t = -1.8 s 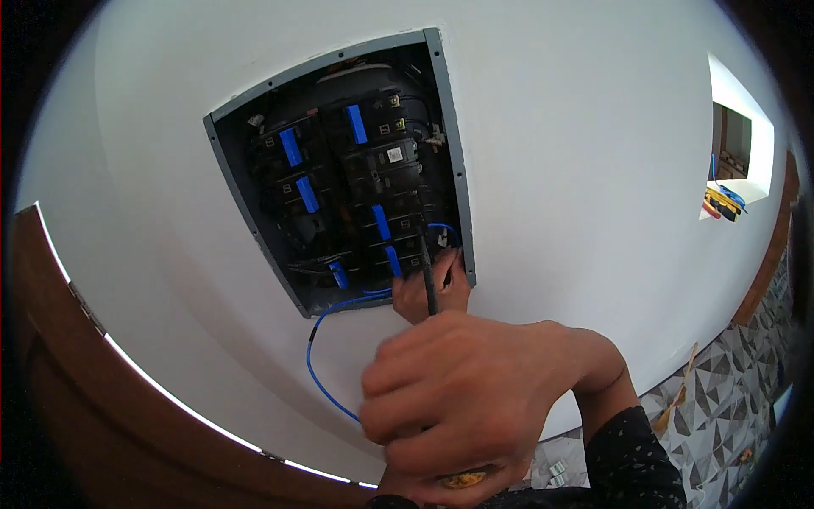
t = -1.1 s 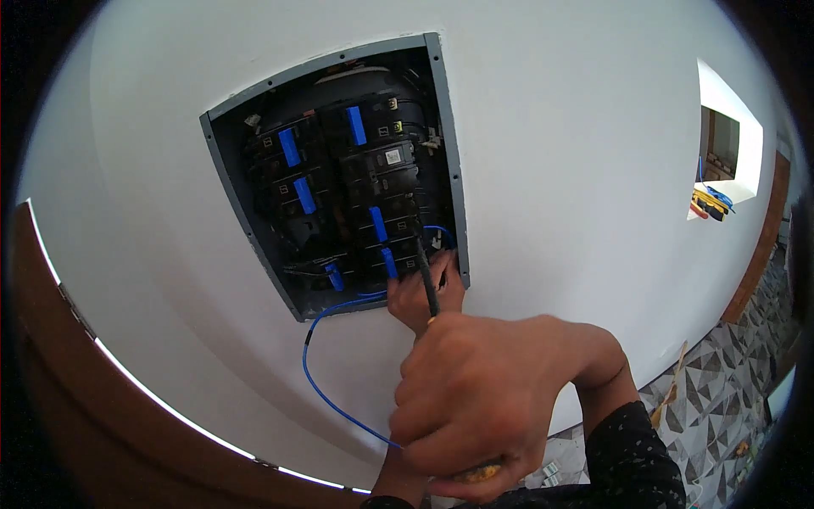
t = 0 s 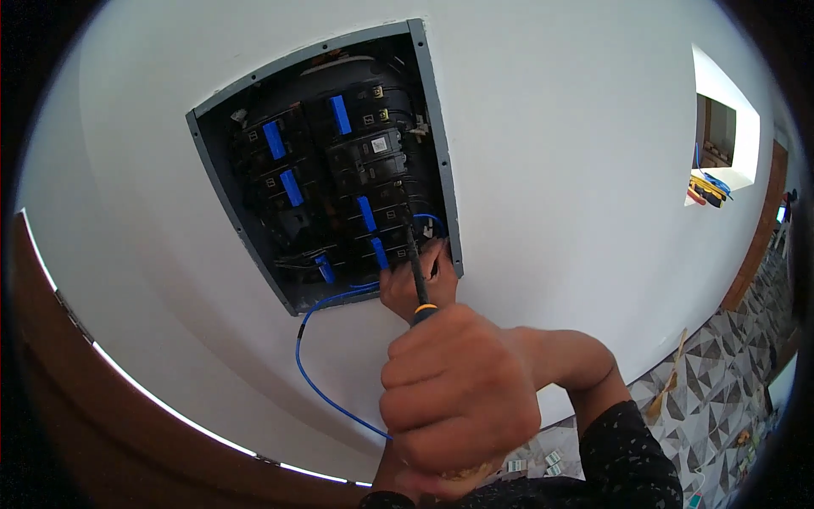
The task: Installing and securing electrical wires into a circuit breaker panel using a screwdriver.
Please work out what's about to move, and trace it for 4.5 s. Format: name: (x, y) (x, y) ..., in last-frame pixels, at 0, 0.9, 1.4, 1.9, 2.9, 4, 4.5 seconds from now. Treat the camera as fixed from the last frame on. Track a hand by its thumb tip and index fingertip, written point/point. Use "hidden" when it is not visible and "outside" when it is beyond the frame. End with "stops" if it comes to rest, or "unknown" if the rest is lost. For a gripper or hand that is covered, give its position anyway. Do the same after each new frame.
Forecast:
black and yellow screwdriver: (425, 310) (423, 288) (428, 306) (432, 311) (432, 313) (556, 439) (541, 422)
blue wire with black tape: (299, 340) (299, 340) (299, 340) (299, 340) (299, 340) (299, 340) (344, 376)
plain blue wire: (440, 229) (442, 230) (444, 229) (445, 230) (450, 227) (440, 259) (440, 259)
left hand: (444, 252)/(444, 248) (440, 246)/(439, 240) (440, 244)/(441, 240) (441, 244)/(441, 239) (446, 249)/(442, 242) (365, 333)/(360, 324) (371, 359)/(369, 340)
right hand: (402, 472)/(433, 433) (420, 482)/(434, 435) (420, 493)/(452, 434) (417, 503)/(462, 456) (387, 482)/(426, 442) (537, 439)/(542, 441) (519, 429)/(520, 415)

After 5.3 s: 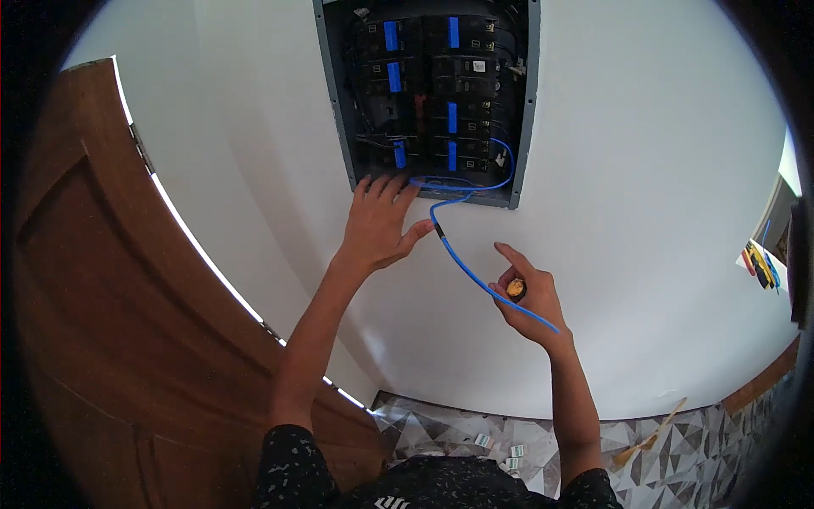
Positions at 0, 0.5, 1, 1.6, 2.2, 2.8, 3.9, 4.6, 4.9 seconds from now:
black and yellow screwdriver: (516, 289) (498, 242) (511, 235) (512, 234) (532, 240) (514, 243) (576, 288) (516, 229) (508, 221)
left hand: (427, 213)/(420, 182) (431, 204)/(427, 182) (446, 207)/(441, 185) (451, 200)/(447, 188) (450, 197)/(446, 181) (419, 183)/(413, 172) (442, 197)/(434, 184) (420, 176)/(410, 192) (429, 182)/(417, 195)
right hand: (494, 287)/(497, 245) (492, 242)/(498, 185) (504, 233)/(505, 185) (499, 233)/(503, 190) (510, 228)/(514, 213) (499, 231)/(500, 198) (503, 235)/(503, 184) (500, 220)/(496, 191) (496, 212)/(497, 187)

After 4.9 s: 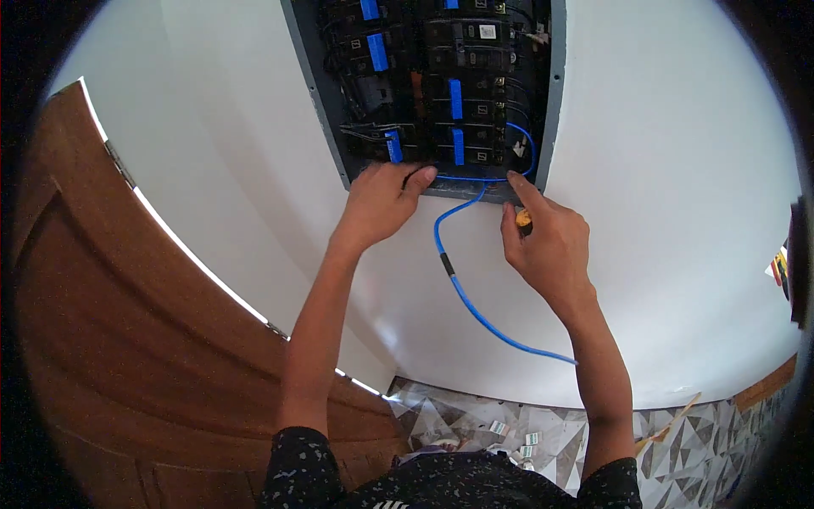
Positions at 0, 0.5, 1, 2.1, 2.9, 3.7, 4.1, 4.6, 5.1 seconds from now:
black and yellow screwdriver: (524, 221) (621, 320) (537, 280) (525, 329) (552, 278) (577, 211) (572, 205) (569, 217) (578, 212)
blue wire with black tape: (449, 267) (449, 267) (388, 218) (407, 198) (420, 228) (428, 195) (435, 184) (427, 188) (437, 190)
left hand: (431, 175)/(419, 189) (414, 228)/(396, 193) (391, 190)/(394, 181) (399, 195)/(401, 187) (397, 206)/(405, 185) (416, 186)/(408, 181) (420, 176)/(407, 173) (422, 172)/(413, 166) (431, 178)/(417, 171)
right hand: (510, 210)/(511, 181) (561, 346)/(573, 292) (515, 263)/(514, 261) (514, 250)/(506, 260) (568, 202)/(571, 202) (550, 177)/(558, 175) (548, 175)/(559, 175) (539, 189)/(550, 186) (550, 179)/(562, 176)

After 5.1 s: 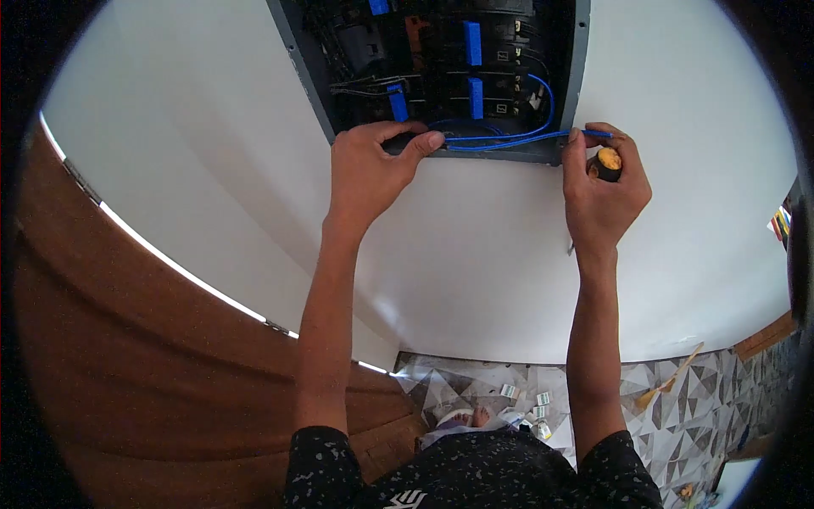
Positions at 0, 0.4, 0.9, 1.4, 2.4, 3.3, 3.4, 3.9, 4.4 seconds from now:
black and yellow screwdriver: (604, 167) (590, 160) (579, 150) (584, 154) (587, 183) (547, 202) (539, 203) (589, 205) (572, 179)
blue wire with black tape: (450, 149) (452, 150) (453, 148) (456, 148) (431, 149) (422, 165) (417, 170) (407, 167) (426, 152)
left hand: (439, 138)/(418, 132) (443, 147)/(425, 147) (439, 137)/(434, 130) (443, 141)/(441, 126) (401, 146)/(398, 135) (393, 125)/(384, 147) (387, 132)/(382, 146) (391, 139)/(373, 134) (355, 129)/(349, 133)
right hand: (572, 132)/(585, 129) (570, 126)/(579, 124) (558, 131)/(567, 127) (559, 134)/(569, 128) (554, 158)/(558, 155) (521, 177)/(530, 174) (509, 180)/(520, 176) (554, 173)/(561, 170) (556, 161)/(571, 157)

